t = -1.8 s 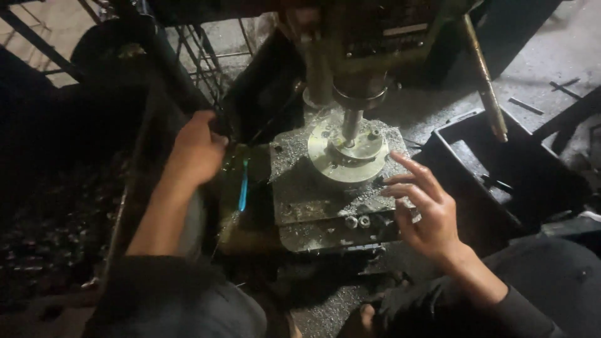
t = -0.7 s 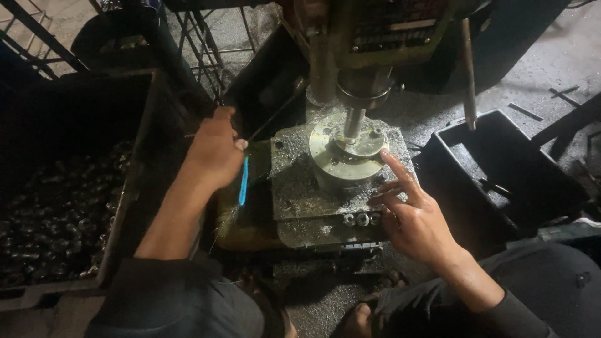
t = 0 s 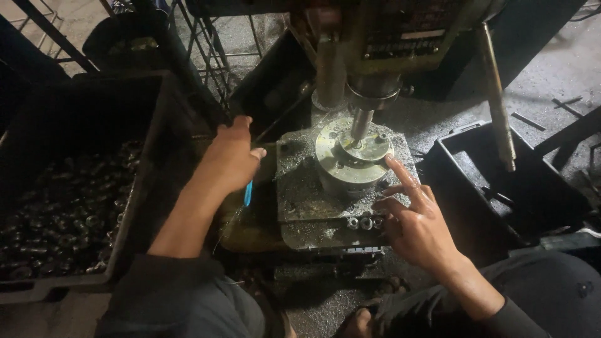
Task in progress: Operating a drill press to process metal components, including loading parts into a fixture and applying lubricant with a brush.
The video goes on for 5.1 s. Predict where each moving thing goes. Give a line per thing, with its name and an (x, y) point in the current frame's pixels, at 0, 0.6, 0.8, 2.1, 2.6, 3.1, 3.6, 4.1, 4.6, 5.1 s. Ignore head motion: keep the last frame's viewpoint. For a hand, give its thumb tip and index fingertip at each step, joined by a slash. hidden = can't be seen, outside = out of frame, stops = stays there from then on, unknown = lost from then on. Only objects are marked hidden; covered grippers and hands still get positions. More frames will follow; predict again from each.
left hand: (260, 153)/(248, 124) (264, 158)/(250, 128) (265, 160)/(251, 131) (290, 153)/(298, 112) (301, 144)/(304, 112) (305, 151)/(325, 123) (296, 153)/(311, 124) (291, 130)/(288, 139) (282, 121)/(267, 122) (275, 117)/(270, 111)
right hand: (393, 215)/(377, 208) (391, 215)/(377, 209) (390, 215)/(377, 209) (380, 163)/(384, 122) (358, 186)/(360, 143) (375, 173)/(377, 147) (346, 197)/(356, 148) (329, 225)/(351, 173) (299, 224)/(321, 171) (286, 203)/(299, 155)

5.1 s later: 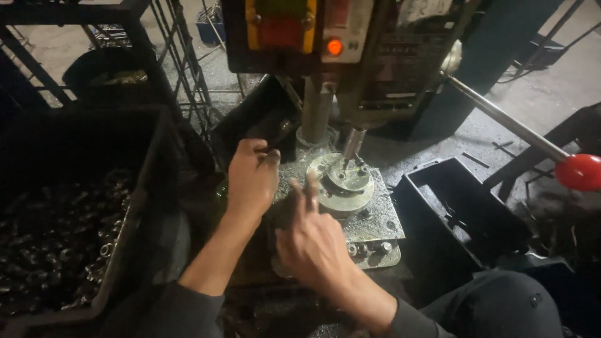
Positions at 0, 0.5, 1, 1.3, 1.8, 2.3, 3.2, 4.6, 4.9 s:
small metal bushing: (342, 176) (342, 176) (342, 176) (339, 177) (336, 177) (440, 276) hidden hidden hidden
left hand: (273, 151)/(267, 146) (306, 177)/(320, 154) (325, 185)/(334, 159) (338, 184)/(335, 165) (338, 180)/(330, 178) (447, 277)/(439, 272) (284, 220)/(293, 220) (80, 244)/(97, 233) (100, 239)/(106, 224)
right hand: (283, 230)/(295, 185) (364, 256)/(365, 225) (368, 242)/(379, 213) (360, 243)/(373, 218) (367, 238)/(375, 220) outside/(423, 327) (373, 246)/(356, 197) (412, 223)/(415, 209) (410, 223)/(411, 209)

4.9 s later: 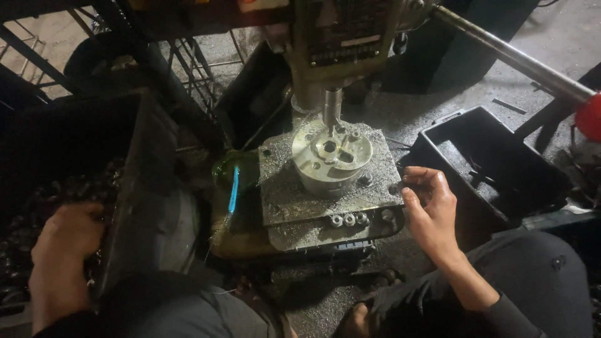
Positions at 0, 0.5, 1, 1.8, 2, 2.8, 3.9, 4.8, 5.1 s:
blue toothbrush: (234, 189) (234, 189) (234, 189) (234, 189) (234, 189) (234, 189) (234, 189) (235, 173) (235, 171)
small metal bushing: hidden (97, 176) (299, 166) (328, 140) stops
left hand: (102, 226)/(109, 211) (88, 198)/(85, 169) (283, 179)/(297, 162) (328, 148)/(317, 115) (328, 147)/(317, 109) (301, 137)/(300, 106) (229, 150)/(214, 140) (245, 200)/(230, 182) (239, 199)/(226, 182)
right hand: (408, 189)/(409, 173) (408, 189)/(408, 176) (405, 193)/(405, 179) (405, 191)/(407, 180) (406, 192)/(407, 181) (380, 199)/(379, 171) (339, 222)/(352, 170) (369, 216)/(373, 192) (367, 217)/(370, 196)

